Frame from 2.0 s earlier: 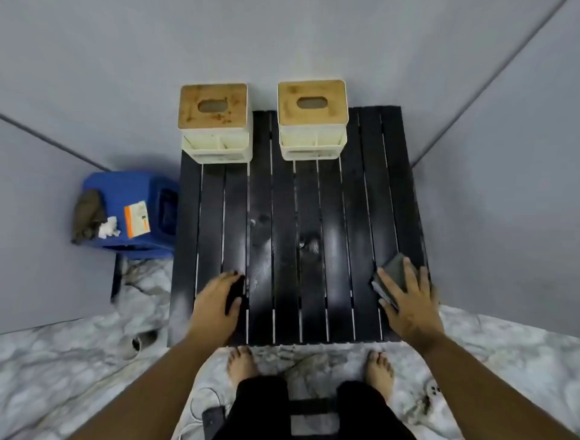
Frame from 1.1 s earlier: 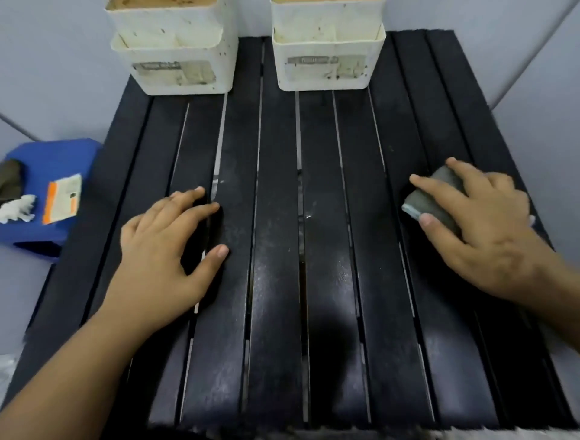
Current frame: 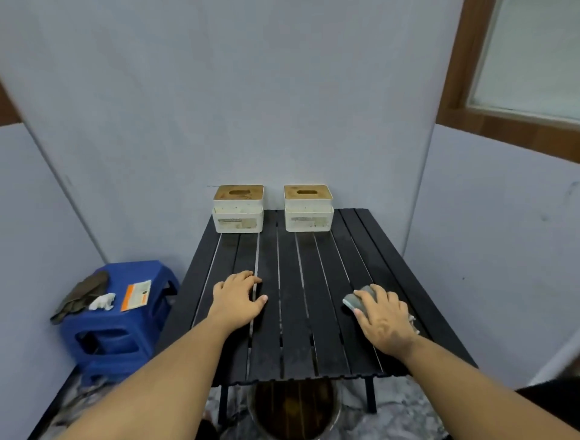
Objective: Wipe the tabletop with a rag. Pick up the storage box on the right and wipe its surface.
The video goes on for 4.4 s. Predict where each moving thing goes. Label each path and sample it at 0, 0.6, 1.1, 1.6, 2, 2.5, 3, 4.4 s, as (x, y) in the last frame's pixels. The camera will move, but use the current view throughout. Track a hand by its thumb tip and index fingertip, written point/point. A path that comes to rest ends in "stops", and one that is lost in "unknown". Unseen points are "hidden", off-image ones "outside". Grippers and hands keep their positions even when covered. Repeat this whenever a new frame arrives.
gray-blue rag: (360, 298) (353, 236) (337, 211) (340, 215) (359, 271) (359, 301) (348, 269) (284, 271)
white storage box with wooden lid: (309, 208) (309, 208) (308, 209) (308, 217) (312, 266) (310, 289) stops
left hand: (265, 295)/(261, 279) (275, 247)/(269, 231) (299, 216)/(289, 195) (294, 227)/(286, 205) (293, 286)/(284, 251) (288, 318)/(277, 278) (287, 316)/(281, 318) (288, 315)/(280, 322)
right hand: (356, 310)/(357, 293) (352, 239)/(354, 233) (326, 199)/(328, 198) (323, 229)/(331, 209) (337, 291)/(343, 257) (339, 325)/(340, 280) (349, 281)/(333, 260) (292, 269)/(270, 262)

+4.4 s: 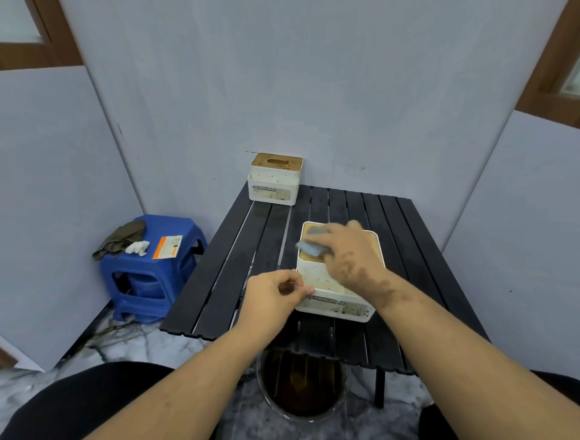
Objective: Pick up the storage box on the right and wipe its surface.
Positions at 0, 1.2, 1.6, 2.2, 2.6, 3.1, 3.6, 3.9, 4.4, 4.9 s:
gray-blue rag: (314, 245) (306, 230) (369, 235) (322, 257) (307, 223) (353, 233) (339, 265) (313, 242) (364, 237) (347, 268)
white storage box with wooden lid: (337, 274) (336, 268) (341, 267) (334, 272) (334, 273) (349, 274) (343, 276) (344, 279) (348, 273) (348, 279)
left hand: (312, 290)/(304, 296) (320, 286)/(303, 288) (322, 284)/(303, 288) (321, 287)/(303, 288) (319, 286)/(302, 288) (332, 292)/(312, 293) stops
right hand: (324, 244)/(301, 233) (314, 232)/(292, 221) (374, 239)/(356, 228) (335, 263)/(308, 249) (313, 227)/(296, 213) (363, 236)/(342, 222) (346, 272)/(322, 255) (324, 242)/(299, 231) (371, 237)/(351, 224) (355, 271)/(331, 253)

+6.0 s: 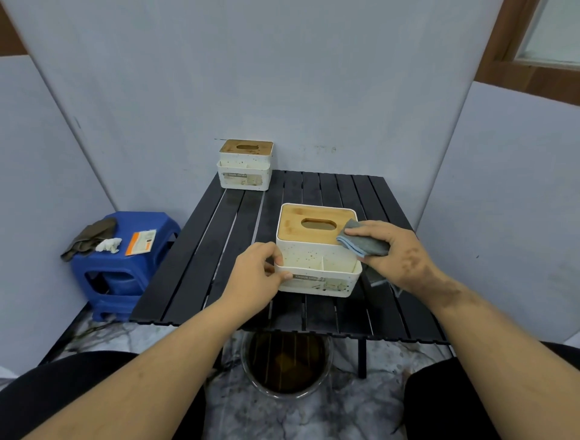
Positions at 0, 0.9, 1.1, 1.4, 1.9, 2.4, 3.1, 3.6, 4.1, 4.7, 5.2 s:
gray-blue rag: (365, 245) (368, 232) (372, 236) (371, 239) (366, 214) (363, 225) (365, 225) (359, 228) (363, 226) (363, 220) (368, 251)
white storage box with wooden lid: (318, 249) (318, 222) (325, 231) (322, 230) (328, 222) (325, 221) (326, 224) stops
left hand: (288, 273)/(279, 268) (311, 177)/(318, 172) (318, 183)/(326, 180) (317, 179)/(315, 170) (325, 233)/(323, 209) (326, 231)/(319, 215) (326, 231)/(320, 215) (325, 231)/(320, 214) (324, 229)/(320, 212) (323, 232)/(319, 216) (321, 233)/(316, 214)
right hand: (359, 261)/(345, 231) (349, 223)/(350, 203) (355, 222)/(354, 210) (373, 198)/(354, 216) (351, 225)/(355, 203) (350, 238)/(340, 222) (358, 239)/(363, 215) (348, 243)/(354, 222) (356, 240)/(360, 222) (350, 233)/(355, 217) (379, 267)/(370, 250)

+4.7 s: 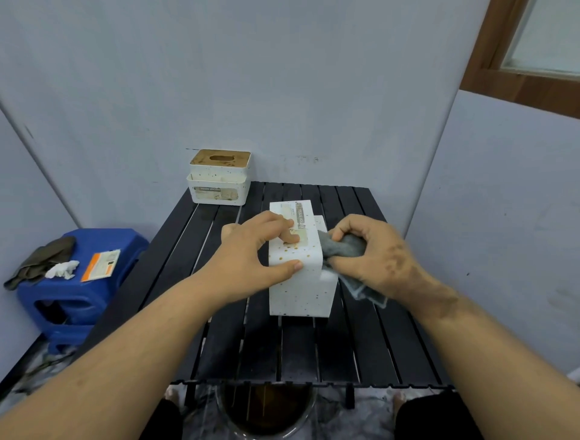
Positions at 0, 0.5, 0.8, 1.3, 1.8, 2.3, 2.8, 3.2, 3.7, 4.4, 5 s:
gray-blue rag: (345, 250) (352, 288) (347, 238) (333, 216) (323, 212) (329, 216) (321, 213) (325, 213) (321, 214) (319, 212) (334, 211)
white storage box with wooden lid: (302, 259) (299, 258) (300, 258) (297, 251) (294, 250) (292, 256) stops
left hand: (299, 266)/(295, 245) (296, 266)/(291, 243) (298, 267)/(293, 244) (290, 267)/(287, 245) (288, 271)/(287, 240) (283, 274)/(284, 246) (282, 273)/(284, 242) (279, 274)/(283, 242) (282, 272)/(287, 242) (280, 272)/(287, 236) (282, 270)/(284, 235)
right hand: (331, 264)/(336, 247) (365, 307)/(353, 290) (340, 247)/(343, 233) (317, 229)/(321, 210) (306, 225)/(315, 202) (312, 231)/(324, 199) (302, 225)/(316, 200) (309, 226)/(323, 200) (301, 223)/(311, 204) (299, 224)/(318, 205) (325, 223)/(341, 202)

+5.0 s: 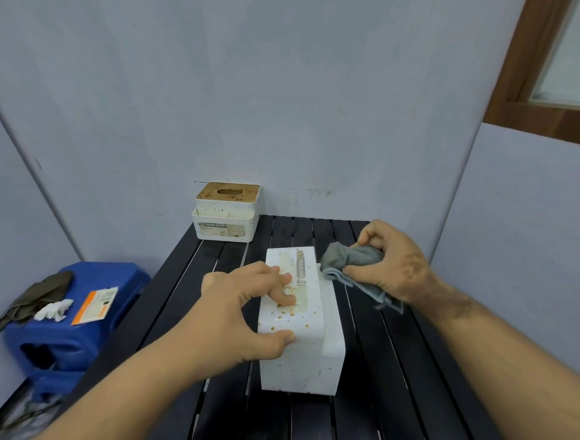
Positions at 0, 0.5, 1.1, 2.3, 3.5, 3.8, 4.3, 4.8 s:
gray-blue rag: (353, 260) (335, 263) (357, 316) (350, 314) (334, 268) (333, 259) (358, 312) (410, 333)
left hand: (293, 346)/(296, 295) (290, 345)/(291, 301) (292, 347)/(292, 295) (294, 345)/(291, 299) (287, 343)/(292, 303) (291, 342)/(292, 311) (294, 342)/(291, 312) (287, 336)/(291, 305)
right hand: (343, 274)/(361, 250) (313, 273)/(333, 253) (342, 336)/(349, 294) (326, 336)/(333, 297) (317, 282)/(316, 245) (313, 270)/(325, 247) (351, 337)/(348, 306) (408, 350)/(401, 329)

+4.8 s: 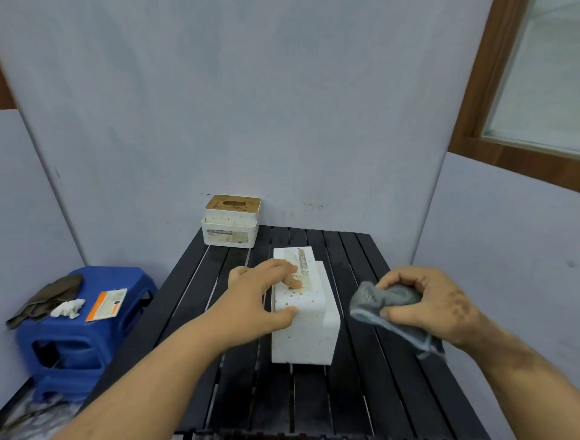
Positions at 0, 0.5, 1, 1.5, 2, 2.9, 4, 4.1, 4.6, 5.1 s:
gray-blue rag: (385, 304) (321, 283) (303, 261) (281, 263) (309, 239) (325, 243) (294, 275) (322, 258) (368, 271) (379, 313)
white storage box with wooden lid: (304, 305) (299, 307) (290, 300) (289, 307) (299, 301) (303, 303) (297, 308) (300, 302) (312, 305) (320, 314)
left hand: (294, 310)/(297, 287) (340, 328)/(282, 291) (306, 312)/(273, 281) (303, 324)/(276, 291) (305, 330)/(280, 294) (306, 333)/(277, 296) (316, 327)/(283, 295) (321, 324)/(282, 295) (333, 322)/(286, 295) (286, 297)/(335, 276)
right hand: (384, 318)/(379, 300) (313, 295)/(314, 272) (299, 269)/(292, 253) (279, 275)/(267, 260) (305, 241)/(302, 235) (321, 245)/(318, 242) (288, 288)/(281, 268) (315, 266)/(315, 249) (357, 276)/(361, 265) (367, 318)/(373, 311)

